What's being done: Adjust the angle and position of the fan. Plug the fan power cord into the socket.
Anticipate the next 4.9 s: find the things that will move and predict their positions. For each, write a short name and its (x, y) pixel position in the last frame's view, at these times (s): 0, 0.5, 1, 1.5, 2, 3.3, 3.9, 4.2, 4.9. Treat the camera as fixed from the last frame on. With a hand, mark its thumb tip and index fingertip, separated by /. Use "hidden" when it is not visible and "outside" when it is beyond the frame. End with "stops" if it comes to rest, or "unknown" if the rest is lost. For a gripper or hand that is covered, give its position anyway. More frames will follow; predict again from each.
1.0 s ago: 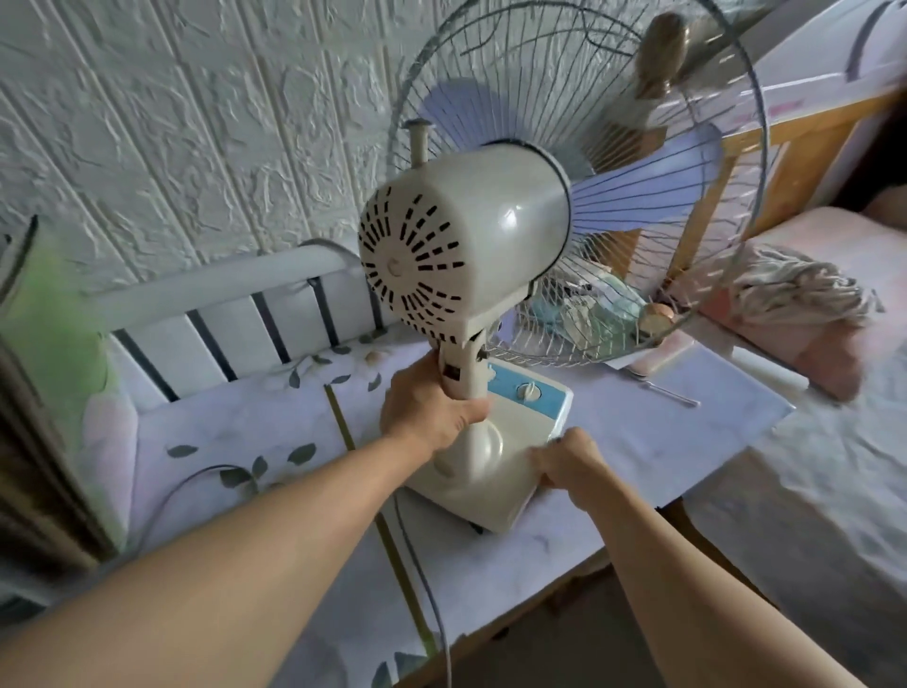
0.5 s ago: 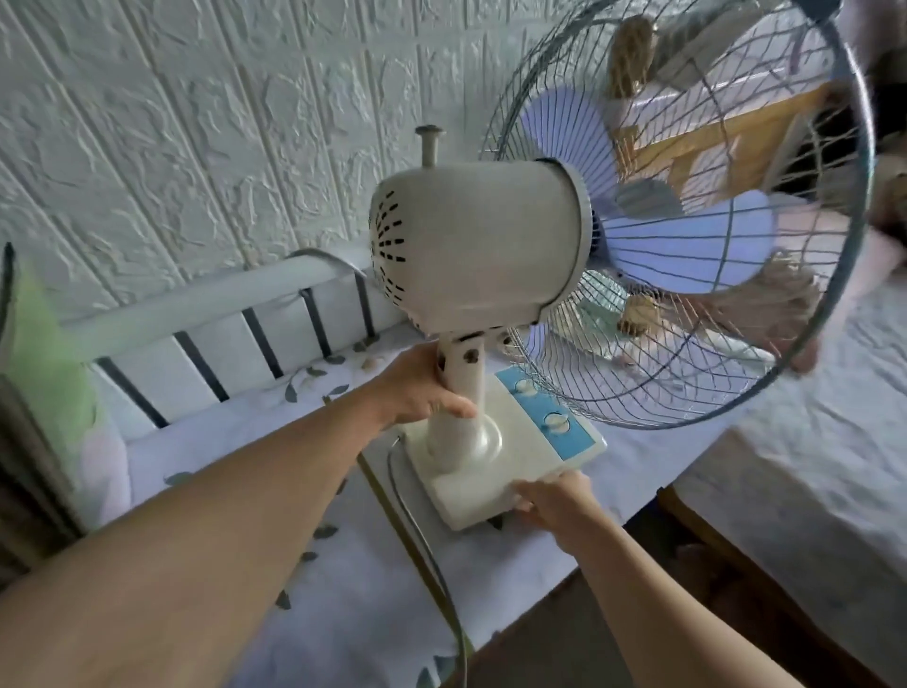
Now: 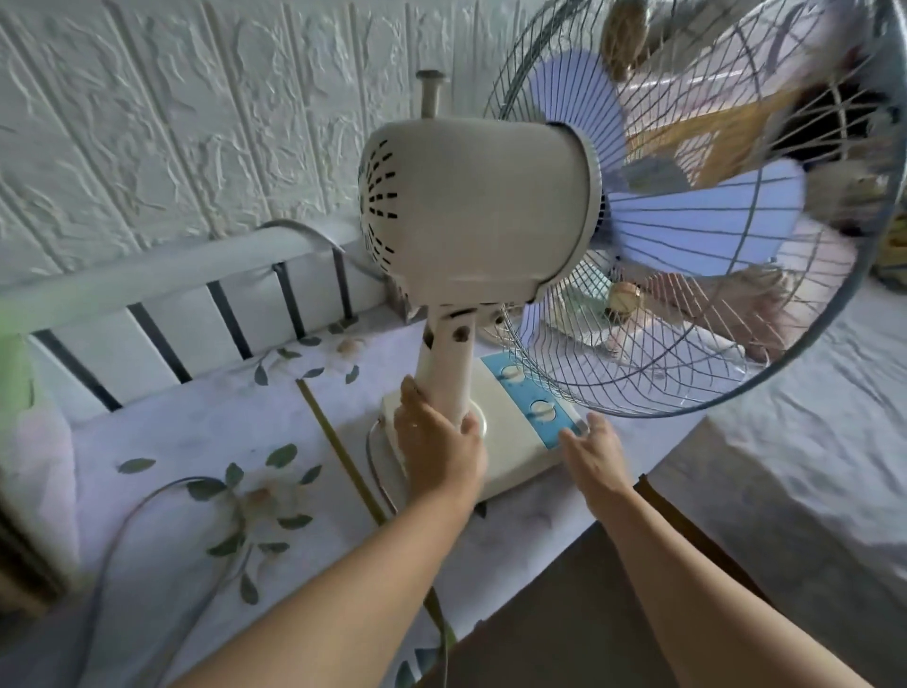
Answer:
white desk fan with blue blades: (560, 262) (537, 281) (531, 282) (536, 276) (534, 269) (540, 257) stops
grey fan power cord with plug: (380, 482) (380, 482) (380, 482) (380, 482) (380, 482) (187, 446) outside hidden hidden
left hand: (466, 409)/(409, 374) (449, 373)/(401, 352) (452, 362)/(407, 337) (456, 360)/(413, 337) (458, 372)/(414, 337) (69, 548)/(122, 565) unknown
right hand: (563, 432)/(568, 431) (535, 433)/(557, 438) (528, 431)/(555, 430) (532, 429)/(557, 432) (524, 437)/(560, 442) (248, 495)/(242, 427) outside unknown

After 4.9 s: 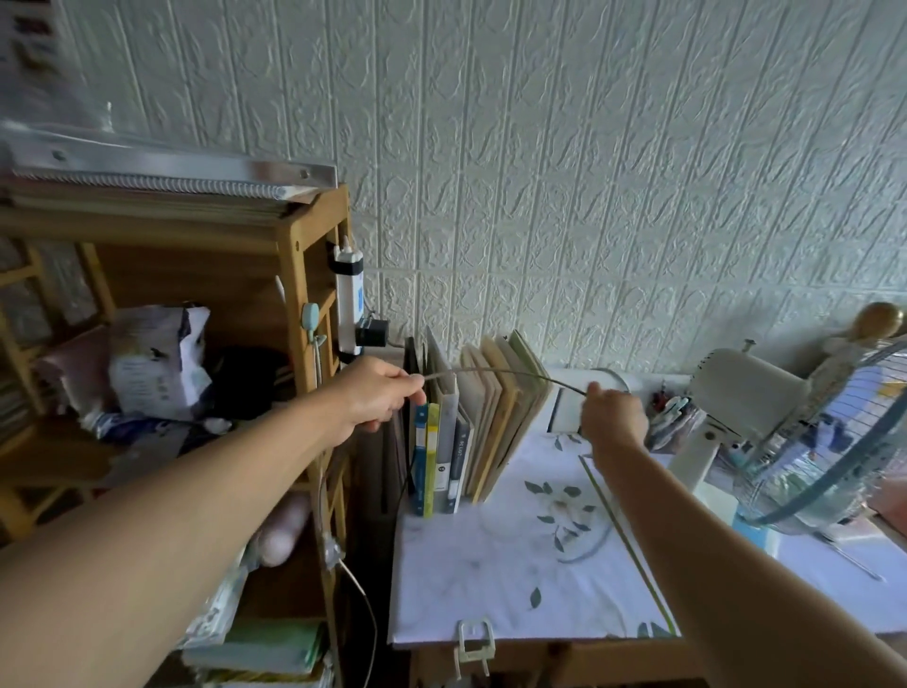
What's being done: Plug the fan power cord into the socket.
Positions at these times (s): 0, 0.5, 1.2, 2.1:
grey fan power cord with plug: (503, 372) (490, 371) (457, 314) (445, 350)
left hand: (423, 376)/(426, 402) (415, 376)/(422, 401) (431, 323)/(448, 311) (407, 368)/(418, 360)
right hand: (596, 393)/(587, 404) (562, 378)/(553, 404) (497, 345)/(502, 310) (484, 346)/(471, 350)

